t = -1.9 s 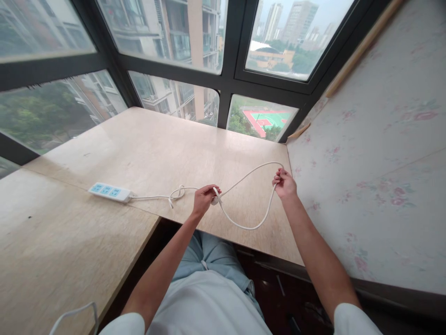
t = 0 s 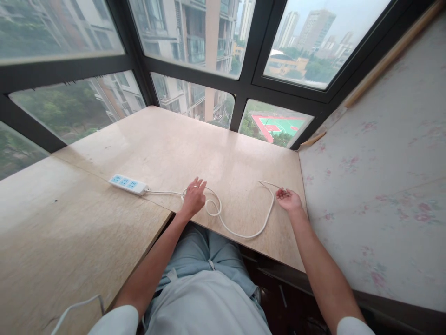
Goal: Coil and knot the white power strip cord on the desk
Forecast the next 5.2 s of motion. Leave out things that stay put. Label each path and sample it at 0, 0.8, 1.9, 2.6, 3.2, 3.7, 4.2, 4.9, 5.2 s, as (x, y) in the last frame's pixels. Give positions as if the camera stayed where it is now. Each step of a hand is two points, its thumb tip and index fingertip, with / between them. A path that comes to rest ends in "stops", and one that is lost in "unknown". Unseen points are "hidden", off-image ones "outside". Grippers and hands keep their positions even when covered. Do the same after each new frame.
white power strip with cord: (208, 193) (200, 184) (205, 196) (215, 193) (214, 194) (215, 198) (216, 194) (214, 193) (213, 198)
left hand: (201, 194)/(206, 182) (195, 182)/(193, 183) (195, 180)/(194, 172) (209, 168)/(208, 172) (208, 170)/(205, 174) (220, 197)/(224, 197) (214, 158)/(212, 162) (210, 166)/(214, 162) (224, 199)/(224, 199)
right hand: (284, 191)/(284, 188) (250, 184)/(252, 175) (223, 197)/(218, 199) (232, 201)/(226, 201) (230, 196)/(224, 196) (230, 197)/(224, 197) (235, 196)/(230, 196) (237, 196)/(233, 197) (238, 197)/(234, 198)

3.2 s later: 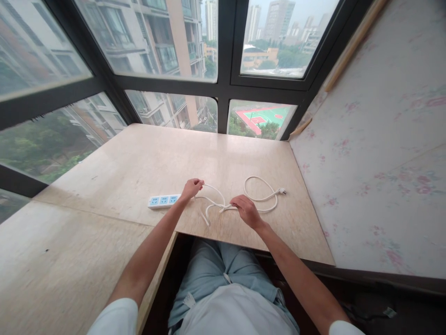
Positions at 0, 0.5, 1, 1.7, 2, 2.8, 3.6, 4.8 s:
white power strip with cord: (217, 205) (219, 209) (220, 205) (216, 203) (216, 209) (211, 201) (220, 208) (204, 203)
left hand: (205, 181)/(203, 185) (224, 206)/(228, 206) (210, 170)/(208, 173) (207, 178)/(210, 173) (228, 207)/(228, 207) (169, 174)/(171, 176) (232, 197)/(234, 200) unknown
right hand: (234, 204)/(228, 205) (234, 205)/(228, 207) (239, 202)/(233, 204) (240, 202)/(237, 203) (242, 203)/(238, 205) (244, 202)/(241, 203) (244, 206)/(240, 207) (252, 198)/(250, 198)

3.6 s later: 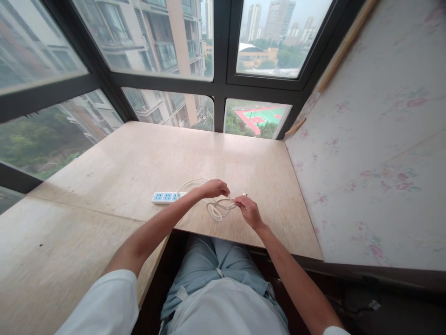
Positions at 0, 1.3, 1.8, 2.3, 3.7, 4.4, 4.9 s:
white power strip with cord: (213, 205) (198, 200) (195, 198) (197, 195) (199, 190) stops
right hand: (236, 202)/(232, 203) (244, 195)/(243, 195) (254, 185)/(256, 185) (259, 187)/(262, 186) (263, 187)/(261, 188) (272, 187)/(271, 188) (263, 198)/(259, 196)

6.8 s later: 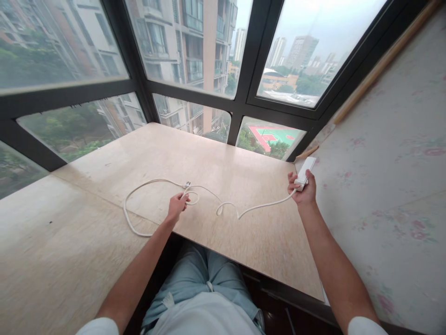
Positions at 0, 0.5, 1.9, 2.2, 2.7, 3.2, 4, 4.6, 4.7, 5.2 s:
white power strip with cord: (220, 206) (213, 195) (208, 204) (208, 206) (208, 206) (205, 208) (199, 201) (203, 189) (204, 187) (204, 198)
left hand: (189, 195)/(189, 198) (173, 186)/(172, 185) (181, 201)/(181, 203) (178, 202)/(176, 202) (181, 205)/(177, 201) (179, 203)/(178, 201) (160, 180)/(155, 178) (152, 182)/(144, 179) (155, 183)/(148, 180) (153, 186)/(148, 185)
right hand: (306, 169)/(299, 172) (286, 195)/(288, 195) (279, 201)/(278, 201) (276, 205)/(277, 205) (276, 208)/(279, 213) (279, 211)/(285, 218) (227, 222)/(222, 227) (239, 211)/(238, 212) (239, 209)/(238, 211) (240, 218)/(242, 207)

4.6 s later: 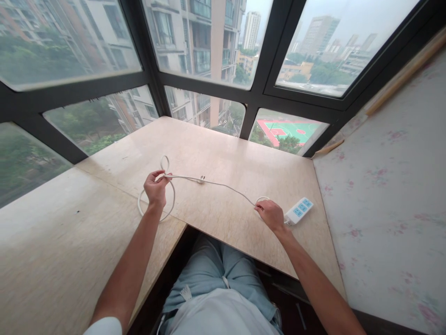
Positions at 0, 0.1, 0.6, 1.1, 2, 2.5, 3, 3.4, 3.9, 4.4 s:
white power strip with cord: (220, 184) (220, 182) (220, 193) (221, 195) (218, 200) (221, 200) (220, 201) (219, 200) stops
left hand: (170, 175)/(162, 172) (173, 177)/(166, 173) (171, 180)/(166, 179) (144, 177)/(135, 178) (135, 188)/(123, 183) (171, 188)/(167, 183) (179, 205)/(164, 192) (180, 206)/(173, 199) (197, 216)/(195, 206) (190, 218)/(188, 209)
right hand: (256, 207)/(254, 208) (255, 205)/(254, 207) (255, 213)/(258, 203) (258, 211)/(254, 211) (263, 201)/(261, 201) (264, 204)/(259, 199) (248, 208)/(245, 197) (215, 211)/(209, 200) (201, 214)/(197, 204) (219, 208)/(216, 197)

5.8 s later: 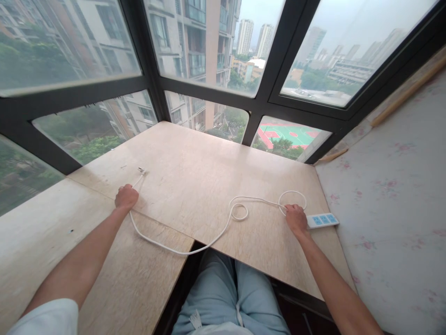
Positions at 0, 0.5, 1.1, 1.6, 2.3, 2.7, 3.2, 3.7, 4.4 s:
white power strip with cord: (230, 214) (234, 216) (247, 217) (251, 209) (246, 219) (245, 222) (260, 226) (282, 227) (296, 239)
left hand: (134, 190)/(135, 189) (185, 185)/(186, 187) (232, 212)/(231, 211) (212, 222)/(208, 214) (206, 215)/(206, 207) (215, 210)/(218, 204) (251, 223)/(251, 209) (265, 231)/(266, 203) (267, 223)/(264, 237)
right hand: (288, 209)/(284, 207) (262, 217)/(261, 205) (236, 228)/(228, 222) (260, 214)/(260, 207) (223, 243)/(225, 242) (251, 250)/(251, 225) (232, 246)/(232, 228) (276, 233)/(275, 226) (310, 258)/(291, 254)

